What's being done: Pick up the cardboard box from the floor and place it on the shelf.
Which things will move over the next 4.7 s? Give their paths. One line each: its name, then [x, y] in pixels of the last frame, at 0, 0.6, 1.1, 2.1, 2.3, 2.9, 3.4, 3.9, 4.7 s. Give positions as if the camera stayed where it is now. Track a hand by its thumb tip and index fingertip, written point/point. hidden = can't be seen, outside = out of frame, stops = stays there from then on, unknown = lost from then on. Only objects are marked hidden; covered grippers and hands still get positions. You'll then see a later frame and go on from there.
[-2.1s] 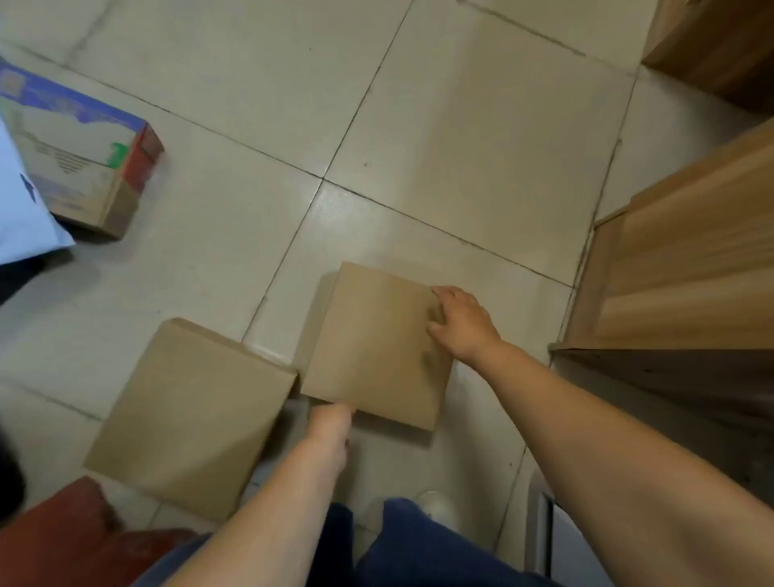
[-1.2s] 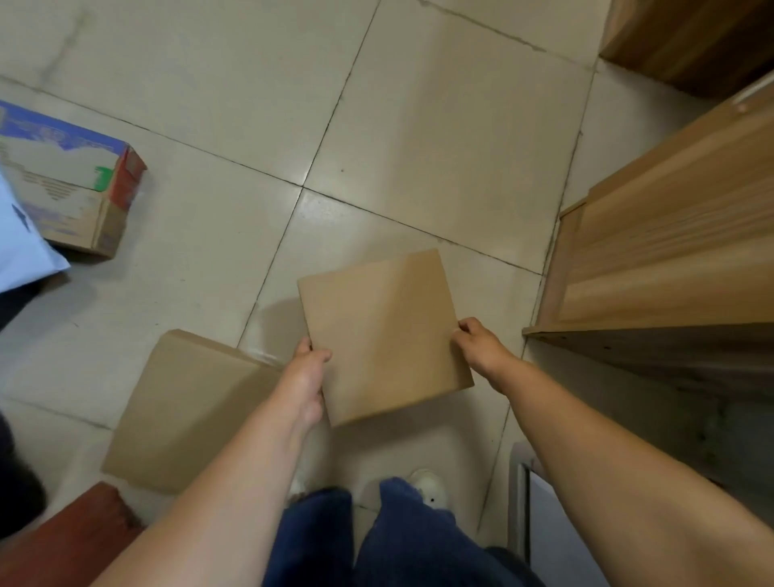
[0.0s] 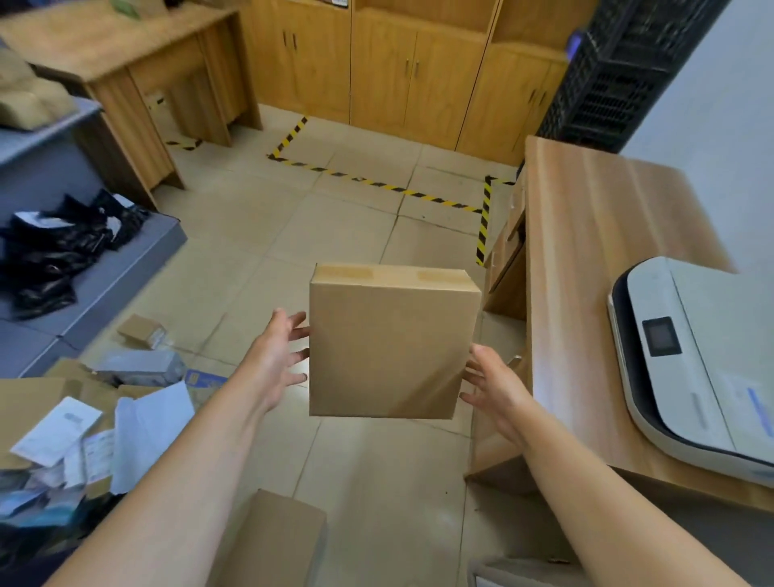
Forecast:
cardboard box labeled 菏泽: [389, 343] [418, 335] [406, 321] [423, 349] [419, 362] [422, 331] [392, 294] [434, 184] [430, 67]
left hand: [278, 310]/[310, 315] [317, 302]/[335, 313] [316, 318]/[314, 303] [318, 324]/[280, 269] [325, 345]/[326, 315] [309, 374]/[310, 306] [292, 329]/[291, 288] [379, 203]/[360, 188] [389, 89]/[392, 75]
right hand: [468, 345]/[459, 347] [523, 316]/[476, 331] [504, 360]/[471, 342] [540, 322]/[521, 285] [547, 330]/[519, 285] [549, 251]/[537, 249] [468, 275]/[477, 270] [469, 223]/[510, 193] [454, 103]/[488, 76]

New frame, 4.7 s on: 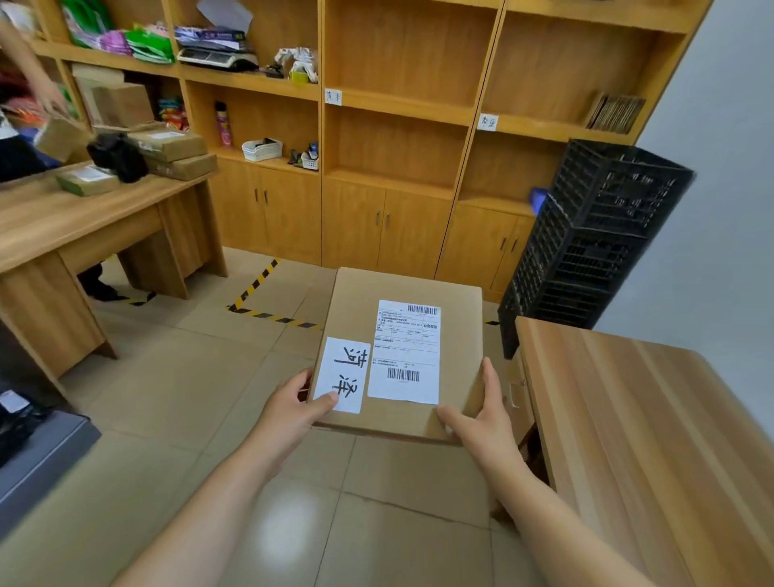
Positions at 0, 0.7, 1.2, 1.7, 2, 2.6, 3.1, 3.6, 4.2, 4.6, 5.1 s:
cardboard box labeled 菏泽: [398, 355] [385, 229] [412, 178] [413, 155] [422, 146] [423, 140] [383, 135] [335, 127] [335, 95] [343, 74] [344, 67]
left hand: [335, 396]/[339, 376] [343, 243]/[341, 229] [381, 190]/[375, 181] [386, 165]/[382, 158] [398, 157]/[398, 147] [409, 152]/[405, 140] [372, 151]/[366, 142] [321, 141]/[313, 130] [321, 112]/[316, 97] [329, 93]/[324, 76] [335, 83]/[331, 71]
right hand: [439, 409]/[485, 356] [402, 263]/[437, 238] [430, 201]/[453, 182] [427, 173]/[447, 158] [434, 165]/[453, 151] [435, 157]/[450, 144] [396, 150]/[407, 134] [347, 140]/[349, 128] [345, 113]/[346, 99] [348, 94]/[351, 79] [350, 84]/[354, 72]

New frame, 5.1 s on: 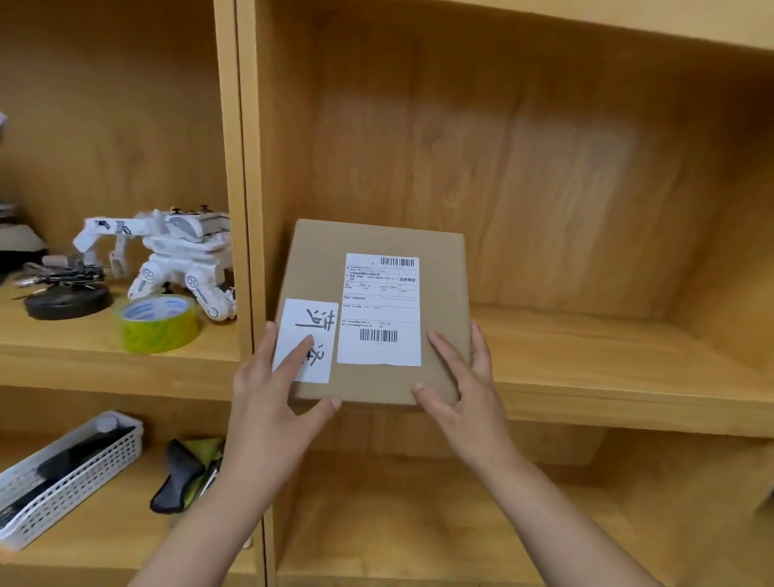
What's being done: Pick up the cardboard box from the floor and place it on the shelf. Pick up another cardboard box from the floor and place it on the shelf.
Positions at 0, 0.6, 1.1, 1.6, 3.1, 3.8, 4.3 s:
cardboard box labeled 菏泽: [374, 313] [363, 321] [361, 310] [357, 307] hidden hidden hidden
left hand: [337, 395]/[311, 336] [333, 355]/[335, 325] [314, 353]/[331, 305] [324, 340]/[337, 297] unknown
right hand: [412, 388]/[423, 333] [409, 347]/[412, 325] [401, 336]/[406, 289] [401, 337]/[414, 285] unknown

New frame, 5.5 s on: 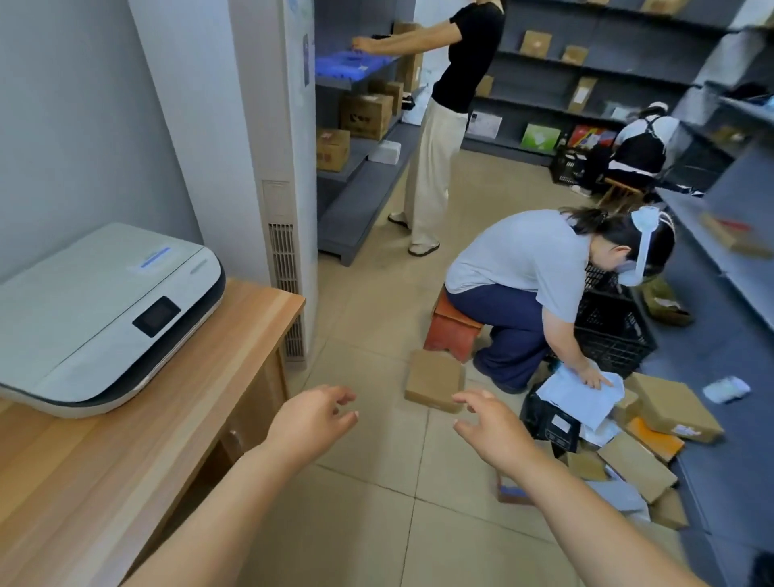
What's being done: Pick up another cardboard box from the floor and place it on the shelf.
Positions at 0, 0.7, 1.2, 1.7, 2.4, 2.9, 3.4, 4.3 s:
cardboard box labeled 枣庄: [435, 380] [435, 380] [435, 380] [435, 380] [435, 380] [431, 381] [419, 374] [428, 271]
left hand: [359, 409]/[356, 391] [412, 304]/[414, 300] [419, 273]/[419, 272] [429, 290]/[428, 288] [412, 362]/[412, 355] [414, 371]/[410, 358] [407, 362]/[399, 355] [404, 249]/[401, 245]
right hand: [454, 420]/[449, 394] [484, 321]/[485, 308] [473, 291]/[475, 286] [466, 309]/[467, 305] [441, 372]/[443, 369] [443, 381]/[454, 373] [432, 372]/[447, 369] [457, 249]/[457, 252]

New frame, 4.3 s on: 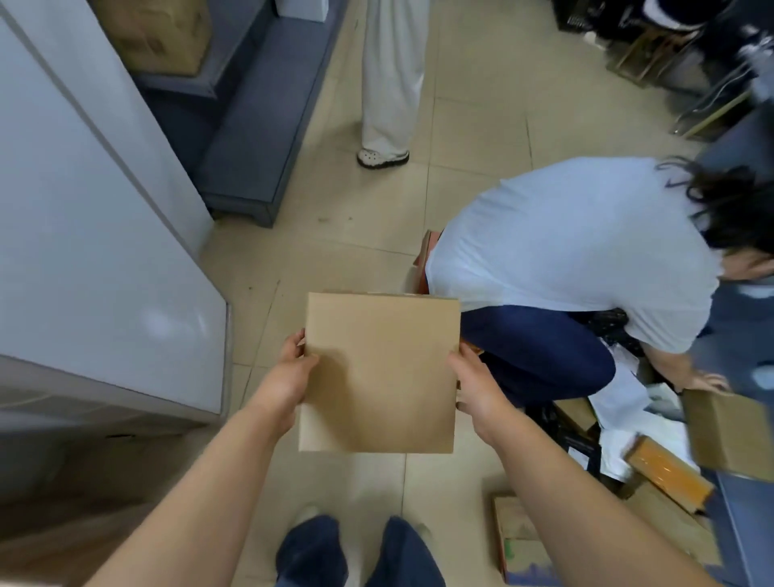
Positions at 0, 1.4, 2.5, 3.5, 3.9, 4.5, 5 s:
cardboard box labeled 枣庄: [380, 373] [209, 311] [170, 155] [28, 358] outside hidden hidden
left hand: [315, 355]/[310, 329] outside/[30, 277] [50, 236]/outside outside unknown
right hand: [442, 349]/[441, 336] [310, 289]/[299, 291] [285, 212]/[290, 156] [205, 363]/[189, 301] outside unknown

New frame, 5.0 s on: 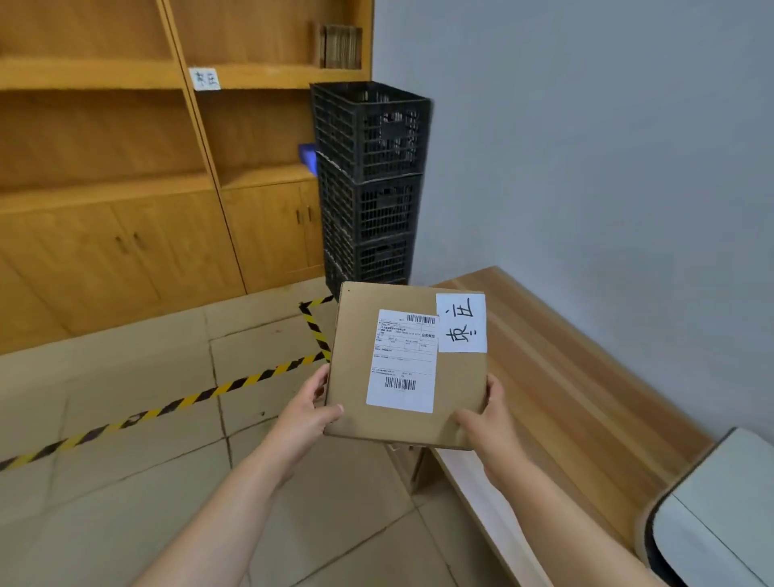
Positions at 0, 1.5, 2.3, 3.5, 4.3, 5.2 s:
cardboard box labeled 枣庄: [406, 364] [219, 175] [224, 92] [217, 23] [219, 35] [215, 35]
left hand: [343, 409]/[332, 362] [193, 202]/[180, 180] [207, 120]/[200, 99] [214, 50]/[203, 29] [209, 44]/[207, 33] [202, 43]/[198, 27]
right hand: [458, 412]/[474, 370] [251, 191]/[244, 169] [253, 109]/[245, 90] [241, 41]/[235, 27] [231, 43]/[232, 32] [226, 42]/[229, 31]

